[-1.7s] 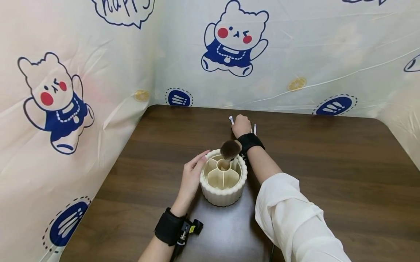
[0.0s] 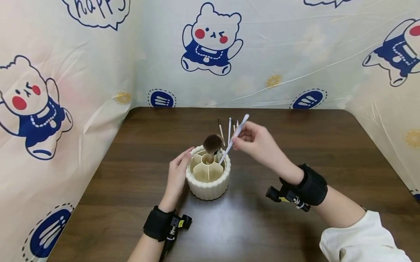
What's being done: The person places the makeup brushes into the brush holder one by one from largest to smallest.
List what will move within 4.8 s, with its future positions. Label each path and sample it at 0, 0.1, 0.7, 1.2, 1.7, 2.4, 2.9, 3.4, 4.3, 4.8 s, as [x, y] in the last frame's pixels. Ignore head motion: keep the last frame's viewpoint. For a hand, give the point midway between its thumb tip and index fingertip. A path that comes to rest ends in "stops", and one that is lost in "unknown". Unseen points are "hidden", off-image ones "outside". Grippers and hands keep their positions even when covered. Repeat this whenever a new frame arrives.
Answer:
larger lavender makeup brush: [234, 138] [231, 146] [221, 170] [216, 173] [214, 174] [229, 167] stops
left hand: [186, 151] [186, 151] [186, 151] [186, 151] [186, 151] [185, 151] [184, 153] [179, 153] [178, 152] [172, 157]
right hand: [227, 139] [223, 147] [211, 177] [207, 179] [207, 180] [224, 168] [222, 173] [224, 172] [222, 175] [222, 167]

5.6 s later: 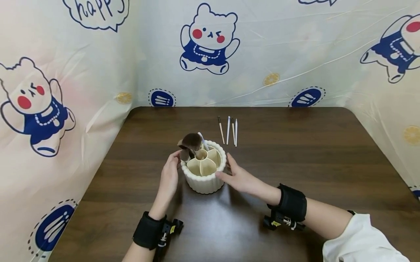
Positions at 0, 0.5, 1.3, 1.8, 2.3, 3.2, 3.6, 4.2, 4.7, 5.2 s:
slim lavender makeup brush: [228, 130] [228, 130] [228, 130] [228, 130] [225, 134] [227, 103] [224, 112] [212, 141] [210, 149] [209, 151]
right hand: [216, 162] [218, 162] [229, 127] [224, 122] [220, 124] [222, 100] [220, 110] [208, 144] [204, 153] [204, 153]

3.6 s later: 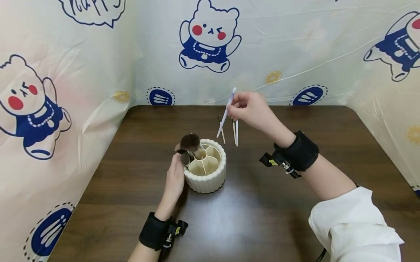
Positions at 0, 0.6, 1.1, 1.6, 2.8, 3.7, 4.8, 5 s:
slim lavender makeup brush: [226, 113] [213, 142] [211, 151] [210, 152] [221, 160] stops
thin cream brush with small brown tip: [222, 131] [222, 131] [222, 131] [222, 131] [222, 131] [223, 131] [224, 128] [224, 119]
right hand: [222, 110] [209, 145] [205, 154] [205, 154] [215, 131] [216, 122] [218, 122] [219, 114]

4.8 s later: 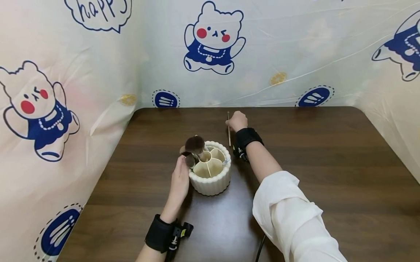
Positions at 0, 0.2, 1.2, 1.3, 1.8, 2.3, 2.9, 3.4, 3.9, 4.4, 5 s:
thin cream brush with small brown tip: [229, 130] [228, 120] [225, 132] [224, 137] [222, 149] [217, 153] stops
right hand: [222, 123] [223, 116] [220, 131] [218, 138] [214, 155] [210, 157] [215, 151] [225, 168] [225, 162] [220, 165] [222, 168]

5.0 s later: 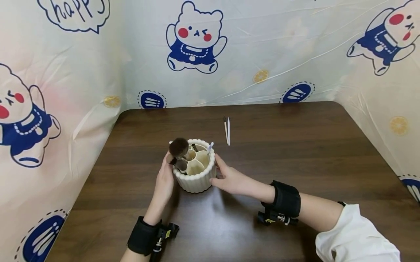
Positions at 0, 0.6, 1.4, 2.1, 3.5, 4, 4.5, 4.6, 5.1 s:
thin cream brush with dark head: [226, 130] [226, 130] [226, 130] [226, 130] [226, 130] [224, 124] [223, 121] [223, 122] [223, 112]
right hand: [207, 165] [208, 164] [207, 163] [206, 163] [221, 124] [217, 124] [219, 124] [218, 123] [216, 107]

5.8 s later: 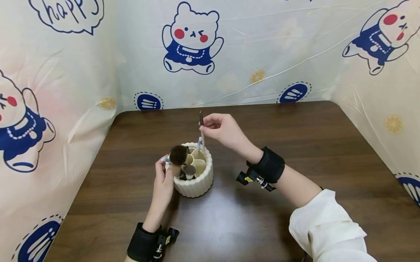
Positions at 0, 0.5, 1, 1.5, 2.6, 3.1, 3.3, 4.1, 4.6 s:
thin cream brush with dark head: [202, 132] [198, 145] [198, 150] [196, 152] [194, 153] stops
right hand: [194, 128] [191, 150] [192, 157] [191, 158] [189, 159] [196, 146] [204, 131] [223, 117] [221, 124]

